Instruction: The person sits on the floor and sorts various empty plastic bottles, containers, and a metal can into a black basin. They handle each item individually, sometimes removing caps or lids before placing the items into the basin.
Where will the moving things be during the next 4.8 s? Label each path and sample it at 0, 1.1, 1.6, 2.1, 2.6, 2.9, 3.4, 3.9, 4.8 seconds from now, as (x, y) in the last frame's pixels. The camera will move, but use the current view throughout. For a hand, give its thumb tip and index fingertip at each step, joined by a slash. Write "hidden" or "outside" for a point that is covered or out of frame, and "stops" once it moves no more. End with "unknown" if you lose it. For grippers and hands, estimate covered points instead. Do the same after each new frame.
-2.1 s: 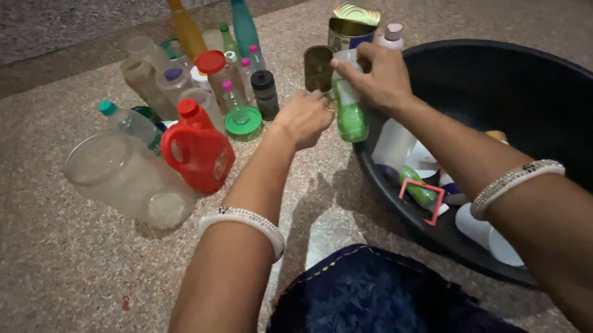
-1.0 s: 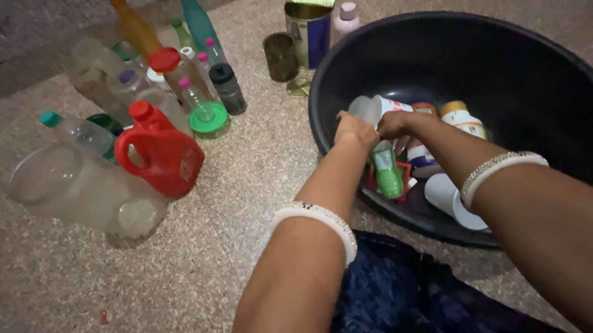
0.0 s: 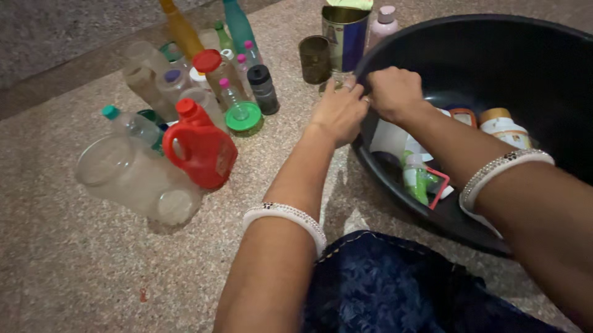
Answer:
small clear bottle with pink cap: (233, 101) (233, 101) hidden hidden hidden hidden hidden (364, 60) (452, 169)
left hand: (353, 119)/(361, 105) (252, 139)/(241, 122) (230, 60)/(222, 74) (227, 65)/(219, 77) (230, 69)/(218, 86) (251, 64)/(241, 81) (278, 39)/(277, 56) (362, 21)/(354, 39) (457, 105)/(423, 124)
right hand: (368, 102)/(377, 93) (271, 126)/(267, 125) (249, 105)/(241, 90) (237, 107)/(224, 90) (232, 101)/(229, 92) (247, 99)/(243, 83) (278, 77)/(279, 62) (355, 65)/(354, 46) (427, 139)/(430, 132)

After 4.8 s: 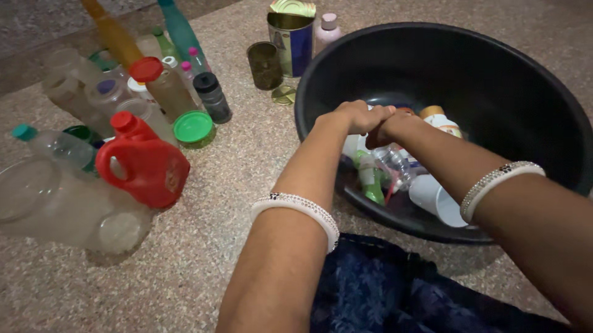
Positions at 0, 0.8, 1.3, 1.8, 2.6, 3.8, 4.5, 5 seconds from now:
small clear bottle with pink cap: (398, 166) (394, 186) stops
red plastic jug with handle: (145, 164) (145, 164) (145, 164) (145, 164) (144, 153) (202, 182) (228, 127) (263, 72)
left hand: (395, 108)/(368, 127) (369, 134)/(362, 117) (280, 106)/(279, 98) (207, 159)/(186, 132) (157, 180)/(117, 148) (165, 145)/(161, 142) (198, 76)/(107, 28) (251, 31)/outside
right hand: (373, 141)/(376, 134) (375, 139)/(374, 129) (310, 112)/(310, 104) (236, 144)/(238, 139) (164, 183)/(159, 178) (179, 153)/(173, 158) (216, 79)/(217, 87) (287, 17)/(288, 30)

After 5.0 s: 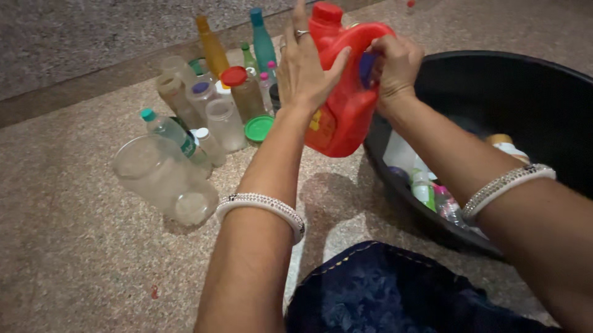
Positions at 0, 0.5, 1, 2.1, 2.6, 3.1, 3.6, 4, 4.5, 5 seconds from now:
red plastic jug with handle: (343, 85) (398, 67) (441, 97) (394, 122) (402, 115) stops
left hand: (347, 49)/outside (399, 52)/(362, 11) (433, 78)/(412, 79) (384, 116)/(378, 99) (357, 120)/(356, 110) (290, 161)/(293, 154) (244, 167)/(243, 157) (253, 159)/(253, 153) (257, 159)/(259, 142) (263, 155)/(262, 148)
right hand: (379, 39)/(377, 50) (464, 18)/(453, 29) (495, 38)/(481, 56) (391, 105)/(398, 91) (364, 114)/(359, 94) (311, 143)/(294, 122) (291, 157)/(286, 151) (282, 155)/(280, 152) (272, 157)/(267, 147) (279, 162)/(271, 153)

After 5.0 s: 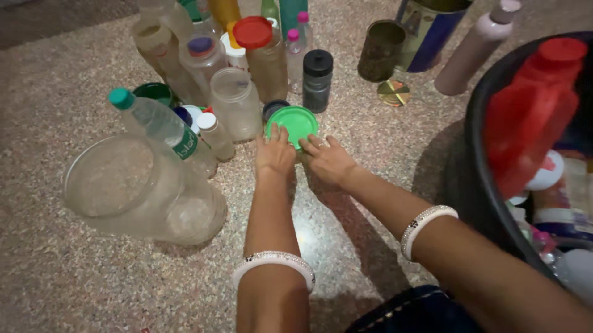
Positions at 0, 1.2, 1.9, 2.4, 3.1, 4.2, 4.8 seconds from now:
round green lid: (292, 127) (545, 171) outside outside hidden hidden hidden
left hand: (290, 154)/(289, 142) (549, 130)/(521, 116) (588, 178)/(576, 163) (559, 213)/(552, 193) (566, 182)/(561, 164) (308, 164)/(305, 150) (291, 139)/(287, 130)
right hand: (314, 167)/(301, 153) (589, 97)/(574, 82) outside/(587, 152) (586, 202)/(576, 195) outside/(589, 112) (370, 158)/(368, 150) (300, 149)/(298, 137)

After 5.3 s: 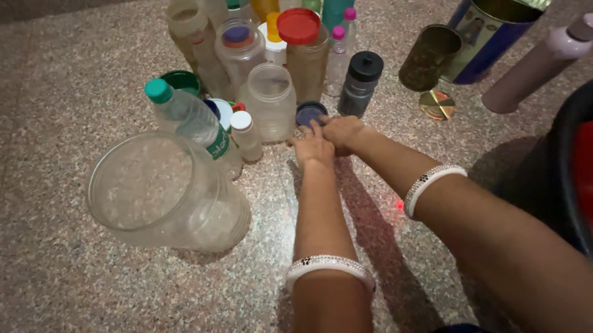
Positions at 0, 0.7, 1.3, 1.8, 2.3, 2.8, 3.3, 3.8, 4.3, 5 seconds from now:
small dark blue lid: (311, 115) (313, 113) (332, 119) (394, 138) outside outside outside outside outside outside
left hand: (324, 147)/(320, 133) (322, 152)/(317, 141) (331, 157)/(326, 144) (371, 172)/(380, 153) (549, 132)/(554, 109) outside outside outside outside outside
right hand: (323, 154)/(313, 126) (326, 151)/(320, 136) (363, 172)/(342, 141) (428, 188)/(412, 171) outside outside outside outside outside outside

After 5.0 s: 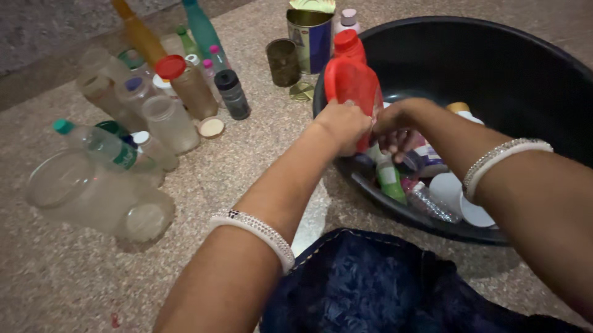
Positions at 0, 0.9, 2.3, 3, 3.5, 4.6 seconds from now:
round beige lid: (211, 128) (211, 128) (211, 128) (218, 136) (250, 125) (348, 110)
left hand: (352, 140)/(364, 128) (234, 147)/(238, 145) (212, 163)/(208, 147) (221, 151)/(224, 149) (227, 130)/(234, 126) (320, 102)/(325, 104)
right hand: (369, 143)/(386, 152) (285, 127)/(287, 133) (230, 155)/(221, 141) (232, 146)/(226, 141) (251, 125)/(249, 118) (337, 83)/(336, 88)

